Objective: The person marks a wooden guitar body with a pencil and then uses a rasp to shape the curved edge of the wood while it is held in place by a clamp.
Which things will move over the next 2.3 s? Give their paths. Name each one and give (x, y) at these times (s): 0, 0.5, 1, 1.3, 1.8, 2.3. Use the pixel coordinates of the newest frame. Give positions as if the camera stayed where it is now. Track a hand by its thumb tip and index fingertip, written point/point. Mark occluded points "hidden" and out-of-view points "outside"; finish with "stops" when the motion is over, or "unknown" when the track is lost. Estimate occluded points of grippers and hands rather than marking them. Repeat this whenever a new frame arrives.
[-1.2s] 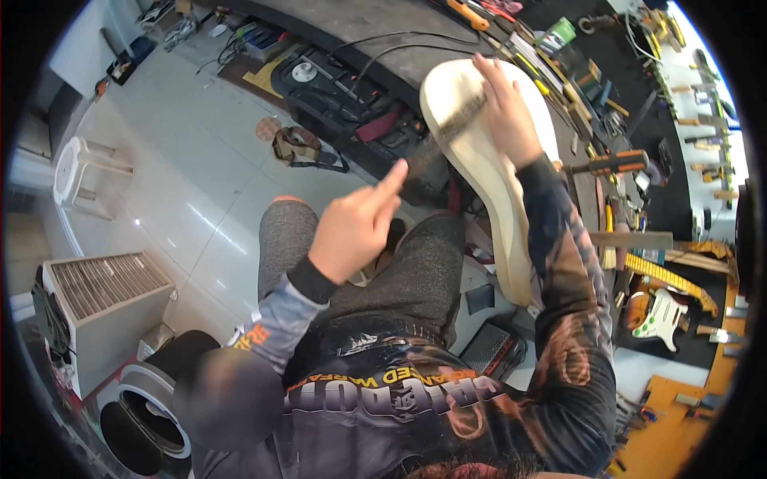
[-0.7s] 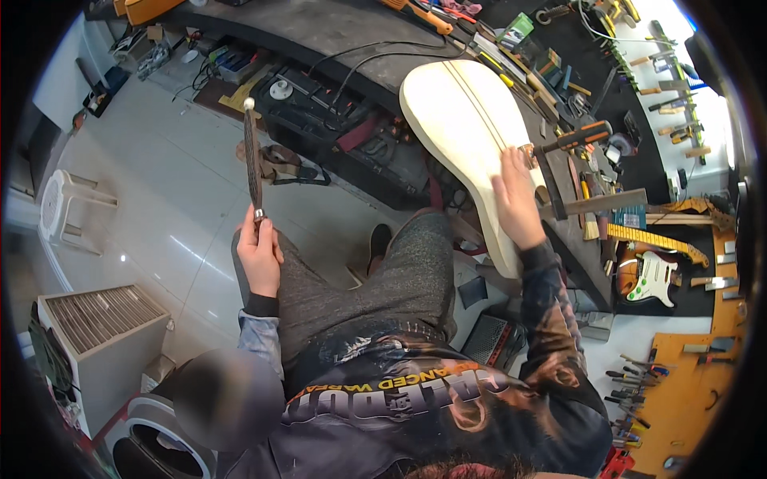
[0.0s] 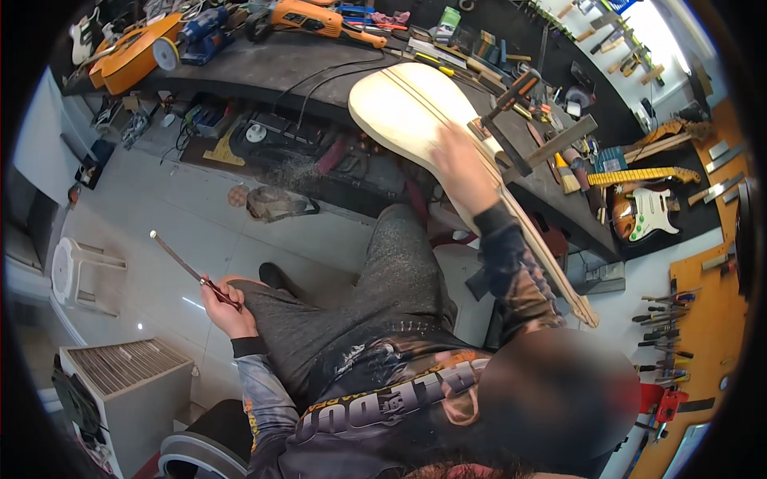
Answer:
long metal saw rasp: (194, 273) (206, 251) (219, 232) (217, 233) (259, 197) (433, 214)
left hand: (201, 286)/(208, 273) (212, 271)/(220, 260) (223, 257)/(231, 247) (224, 254)/(232, 245) (267, 235)/(271, 222) (376, 266)/(384, 238)
right hand: (426, 153)/(428, 130) (299, 187)/(294, 163) (298, 188)/(302, 172) (358, 150)/(366, 122) (374, 201)/(356, 195) (472, 154)/(465, 144)

